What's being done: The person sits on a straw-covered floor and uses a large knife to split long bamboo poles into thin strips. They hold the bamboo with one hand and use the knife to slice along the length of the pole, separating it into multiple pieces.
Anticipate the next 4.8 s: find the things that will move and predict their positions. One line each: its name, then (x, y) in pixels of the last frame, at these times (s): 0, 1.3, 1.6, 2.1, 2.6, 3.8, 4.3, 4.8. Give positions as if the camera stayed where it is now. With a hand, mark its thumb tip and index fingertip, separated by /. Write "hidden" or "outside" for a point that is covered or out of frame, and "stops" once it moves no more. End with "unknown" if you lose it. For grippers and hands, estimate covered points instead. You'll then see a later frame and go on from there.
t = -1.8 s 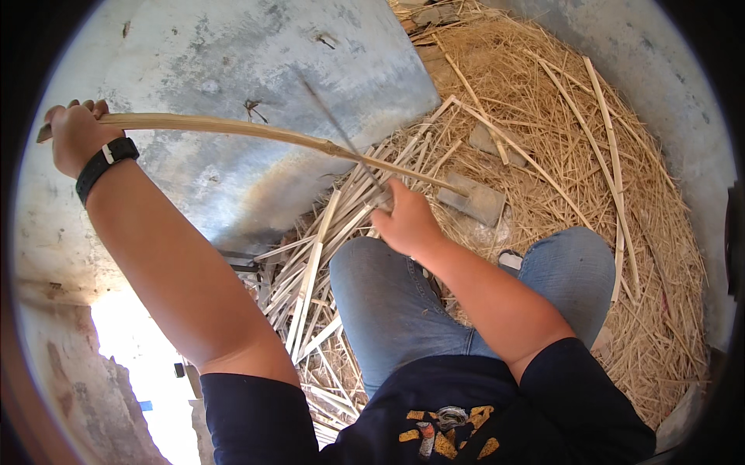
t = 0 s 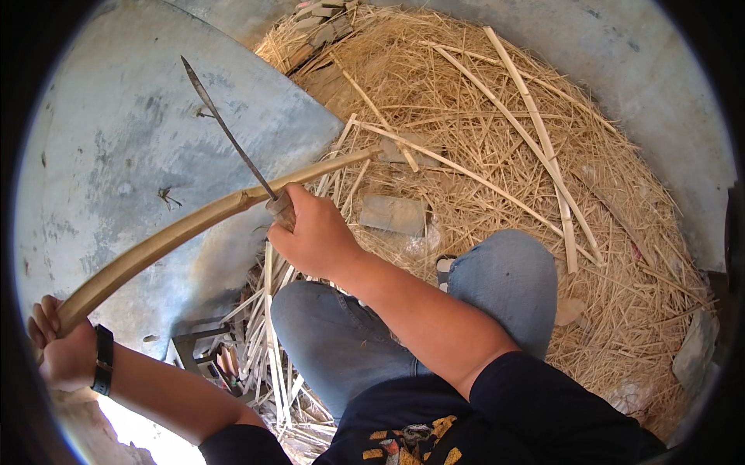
large knife: (242, 151) (248, 204) (242, 218) (283, 190) (263, 197) (237, 228) (275, 188) (250, 197)
long tan bamboo slat with a node: (221, 209) (200, 257) (209, 251) (214, 240) (211, 231) (207, 231) (211, 234) (202, 243)
right hand: (278, 227)/(283, 212) (300, 248)/(302, 219) (300, 254)/(298, 220) (317, 240)/(316, 222) (300, 249)/(303, 234) (282, 277)/(286, 260) (304, 246)/(311, 229) (295, 251)/(296, 236)

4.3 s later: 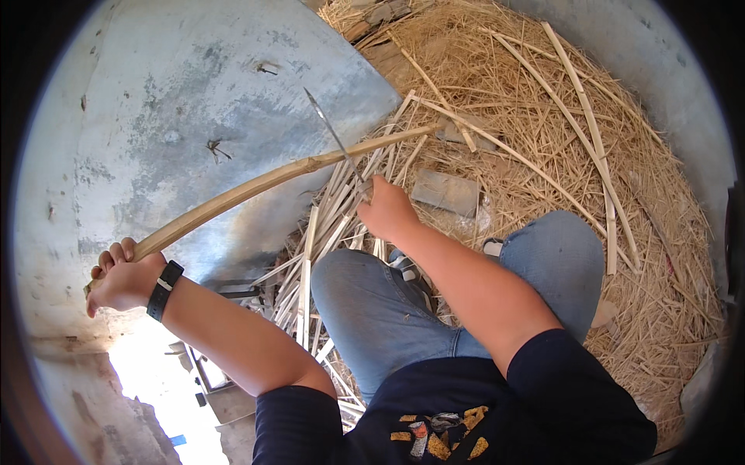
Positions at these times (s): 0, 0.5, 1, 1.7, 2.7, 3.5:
large knife: (340, 144) (313, 149) (375, 143) (358, 174) (344, 139) (290, 201)
long tan bamboo slat with a node: (268, 180) (258, 188) (270, 187) (270, 188) (272, 178) (297, 207)
left hand: (86, 312)/(97, 267) (87, 318)/(99, 267) (96, 318)/(107, 271) (94, 323)/(105, 278) (86, 314)/(96, 269) (115, 380)/(119, 346)
right hand: (363, 206)/(370, 190) (355, 208)/(357, 195) (390, 197)/(397, 184) (364, 208)/(367, 195) (368, 194)/(371, 181) (354, 221)/(355, 209)

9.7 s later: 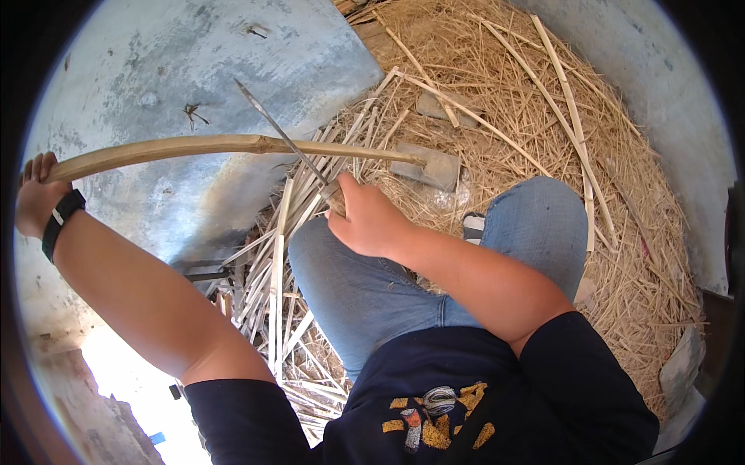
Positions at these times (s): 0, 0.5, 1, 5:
large knife: (293, 146) (285, 130) (281, 127) (380, 169)
right hand: (339, 217)/(342, 202) (333, 201)/(342, 179) (332, 198)/(338, 181) (388, 200)/(397, 190)

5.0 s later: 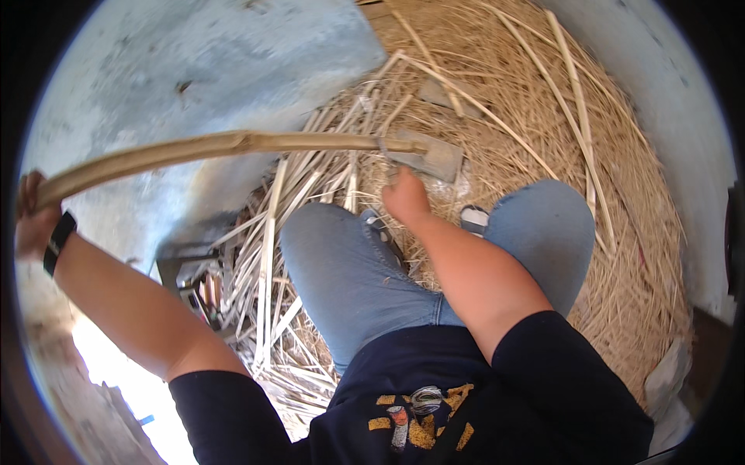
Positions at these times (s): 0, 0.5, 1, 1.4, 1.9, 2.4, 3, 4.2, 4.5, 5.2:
large knife: (385, 153) (417, 108) (444, 44) (497, 56) (495, 64) (498, 67) (484, 72) (458, 68) stops
long tan bamboo slat with a node: hidden hidden hidden (188, 421) (236, 426) (287, 386) stops
thin pale bamboo strip: hidden (279, 391) (279, 391) (279, 391) (279, 391) (279, 391) (279, 391) (295, 348) (289, 346) (301, 344)
right hand: (390, 187)/(401, 177) (413, 147)/(418, 147) (465, 92)/(469, 90) (507, 86)/(509, 89) (505, 92)/(513, 97) (507, 92)/(511, 101) (498, 100)/(502, 105) (470, 94)/(477, 97) stops

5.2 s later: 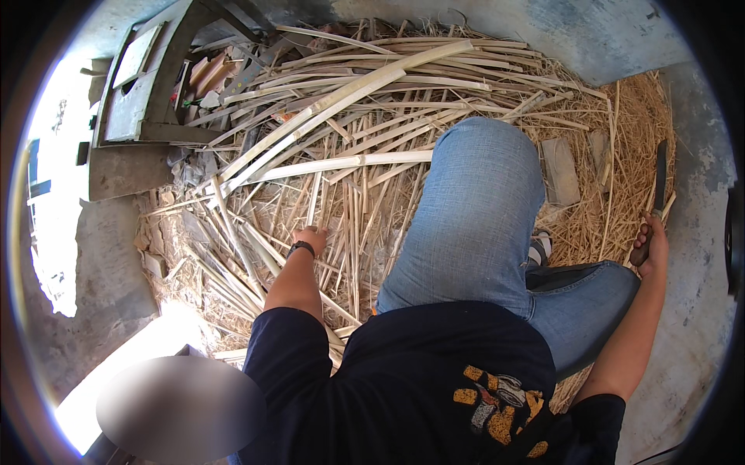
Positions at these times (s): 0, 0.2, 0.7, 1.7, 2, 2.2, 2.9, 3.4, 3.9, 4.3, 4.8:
long tan bamboo slat with a node: (247, 265) (247, 265) (247, 265) (247, 265) (247, 265) (247, 265) (247, 265) (247, 265) (247, 265) (253, 265) (265, 268)
thin pale bamboo strip: (310, 223) (309, 223) (311, 223) (305, 215) (317, 202) (322, 194) (324, 188) (329, 198) (326, 227) stops
left hand: (326, 230)/(314, 229) (324, 230)/(313, 230) (326, 230)/(315, 230) (316, 223)/(313, 223) (317, 221)/(323, 214) (324, 212)/(330, 206) (326, 210)/(329, 203) (325, 211)/(312, 203) (301, 270)/(281, 270) (297, 273)/(278, 275) (298, 294)/(289, 305)

